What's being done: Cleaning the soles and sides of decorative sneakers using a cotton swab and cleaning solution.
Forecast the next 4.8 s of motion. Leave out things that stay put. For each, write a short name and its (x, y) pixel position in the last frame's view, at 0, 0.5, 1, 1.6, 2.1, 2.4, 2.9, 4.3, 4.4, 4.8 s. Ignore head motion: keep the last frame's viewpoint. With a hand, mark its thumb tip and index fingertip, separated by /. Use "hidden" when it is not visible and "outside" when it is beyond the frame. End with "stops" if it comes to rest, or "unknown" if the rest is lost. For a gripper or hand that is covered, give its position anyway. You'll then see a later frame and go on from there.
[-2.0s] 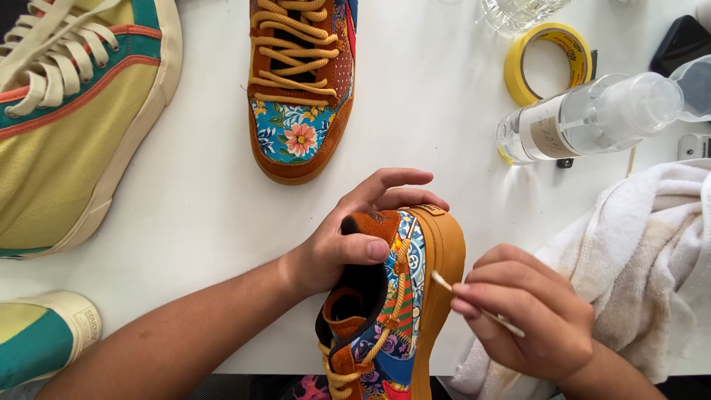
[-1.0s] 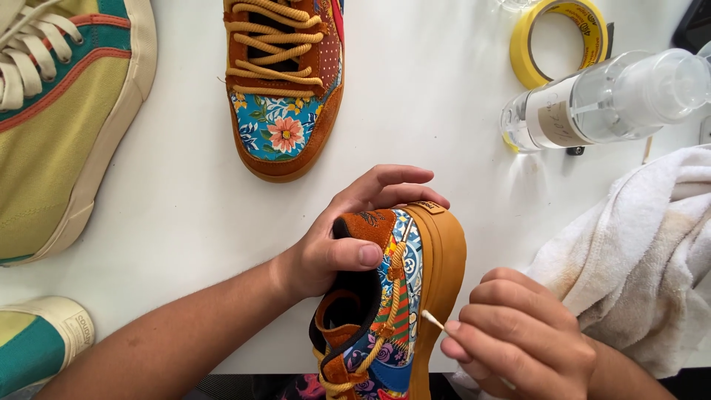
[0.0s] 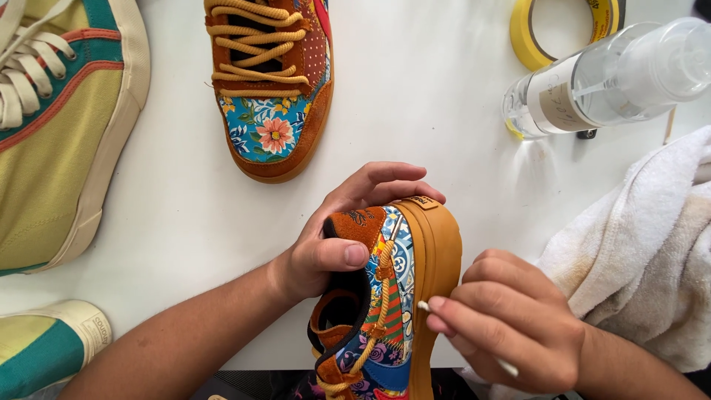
orange patchwork sneaker with red floral toe: (383, 324) (383, 325) (385, 329) (389, 335) (383, 349) (382, 351) (373, 357) stops
cotton swab: (468, 338) (464, 348) (482, 322) (467, 341) (474, 269) (471, 281) (467, 281) (485, 236) (484, 240) (482, 229)
left hand: (365, 252)/(421, 171) (367, 250)/(423, 174) (354, 250)/(419, 173) (355, 254)/(421, 175) (357, 268)/(426, 181) (363, 270)/(422, 182) (364, 276)/(421, 187) (355, 277)/(419, 181) stops
right hand: (424, 312)/(436, 298) (422, 332)/(428, 313) (442, 307)/(448, 293) (424, 329)/(432, 313) (440, 256)/(444, 240) (437, 265)/(443, 253) (436, 254)/(441, 250) (465, 236)/(471, 243) (467, 242)/(467, 252) (465, 230)/(469, 240)

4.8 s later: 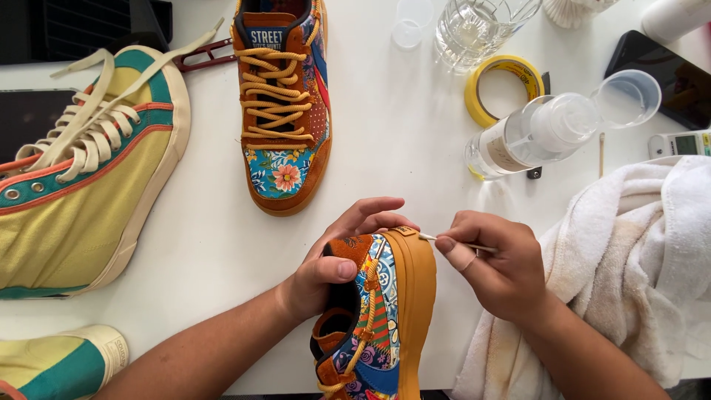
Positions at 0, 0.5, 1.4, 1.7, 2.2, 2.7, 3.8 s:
cotton swab: (458, 242) (458, 286) (461, 296) (462, 286) (462, 280) (459, 276) (451, 257)
right hand: (444, 244)/(448, 252) (443, 285)/(467, 288) (445, 300)/(468, 300) (448, 290)/(461, 292) (451, 286)/(461, 287) (447, 277)/(467, 282) (439, 257)/(440, 250)

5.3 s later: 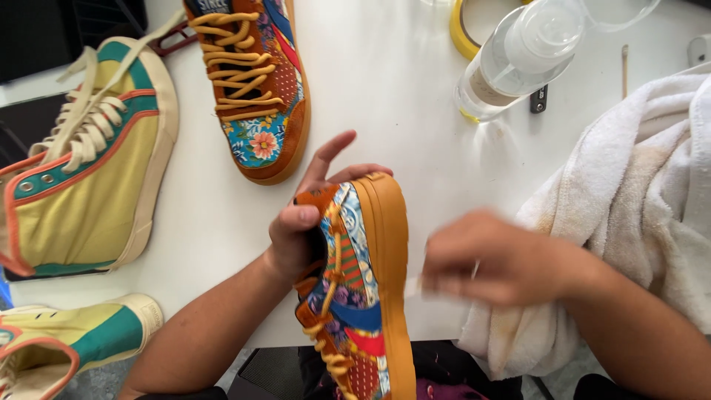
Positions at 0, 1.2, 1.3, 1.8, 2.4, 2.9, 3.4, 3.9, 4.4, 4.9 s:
orange patchwork sneaker with red floral toe: (355, 306) (375, 215) (391, 200) (408, 178) (412, 171) (462, 132) (467, 134) (462, 148) (461, 182) (459, 188)
left hand: (311, 215)/(356, 134) (245, 69)/(222, 28) (257, 50)/(223, 18) (245, 83)/(234, 31) (293, 131)/(232, 26) (521, 298)/(463, 175) (491, 277)/(475, 175) (419, 230)/(288, 102) (408, 271)/(253, 98) (408, 283)/(255, 106)
right hand: (438, 292)/(439, 288) (464, 238)/(415, 178) (501, 216)/(459, 146) (531, 160)/(436, 159) (552, 153)/(448, 152) (593, 156)/(495, 129) (596, 167)/(505, 125) (606, 162)/(497, 130) (609, 176)/(505, 146) (603, 172)/(504, 152)

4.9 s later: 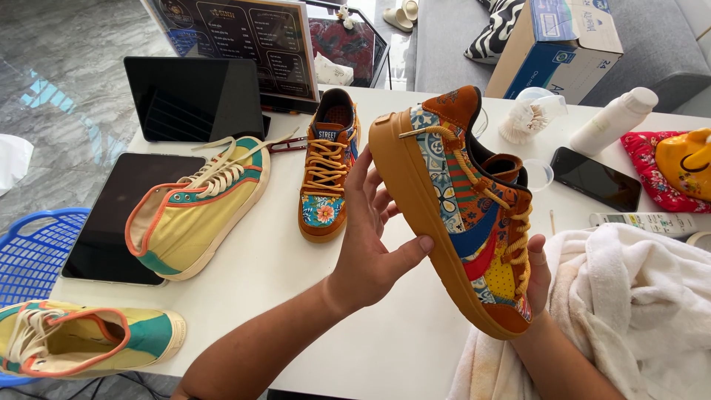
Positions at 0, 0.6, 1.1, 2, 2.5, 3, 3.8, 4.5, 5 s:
orange patchwork sneaker with red floral toe: (455, 217) (451, 219) (438, 243) (429, 328) (421, 314) (419, 308) stops
cotton swab: hidden hidden hidden (484, 264) (461, 274) (461, 275) (459, 283) (454, 294) (458, 270)
left hand: (430, 241)/(371, 146) (415, 227)/(362, 149) (428, 256)/(359, 145) (407, 293)/(405, 255) (403, 281)/(405, 250) (404, 276)/(405, 244) (407, 269)/(405, 242) (401, 272)/(405, 241) (399, 275)/(402, 244)
right hand: (537, 233)/(481, 215) (526, 231)/(474, 213) (487, 251)/(459, 234) (461, 269)/(462, 253) (443, 277)/(446, 272) (442, 276)/(447, 273) (440, 284)/(444, 273) (433, 299)/(436, 287) (442, 271)/(442, 264)

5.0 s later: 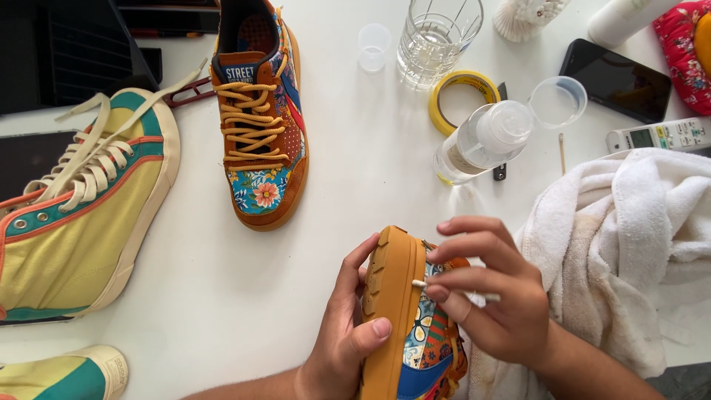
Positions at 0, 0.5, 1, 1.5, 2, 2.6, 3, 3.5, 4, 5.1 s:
cotton swab: (457, 290) (453, 324) (456, 310) (457, 321) (459, 334) (457, 340) (461, 299) (465, 271) (459, 328) (454, 328)
right hand: (435, 289)/(435, 283) (430, 324)/(432, 318) (432, 313)/(437, 310) (435, 324)/(442, 325) (438, 335)/(438, 334) (436, 339)/(438, 343) (439, 298)/(439, 298) (441, 268)/(444, 270) (443, 329)/(444, 327) (440, 326)/(441, 323)

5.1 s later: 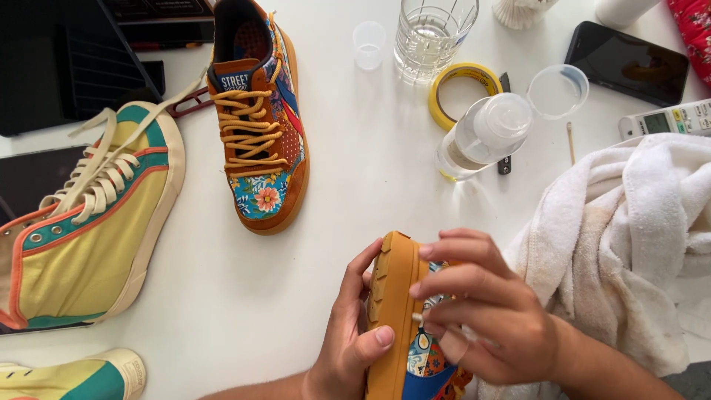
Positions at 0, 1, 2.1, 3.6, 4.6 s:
cotton swab: (450, 328) (447, 305) (463, 269) (457, 302) (455, 311)
right hand: (436, 326)/(436, 323) (433, 300)/(433, 296) (437, 267)/(440, 268) (439, 295)/(454, 297) (437, 308)/(451, 308)

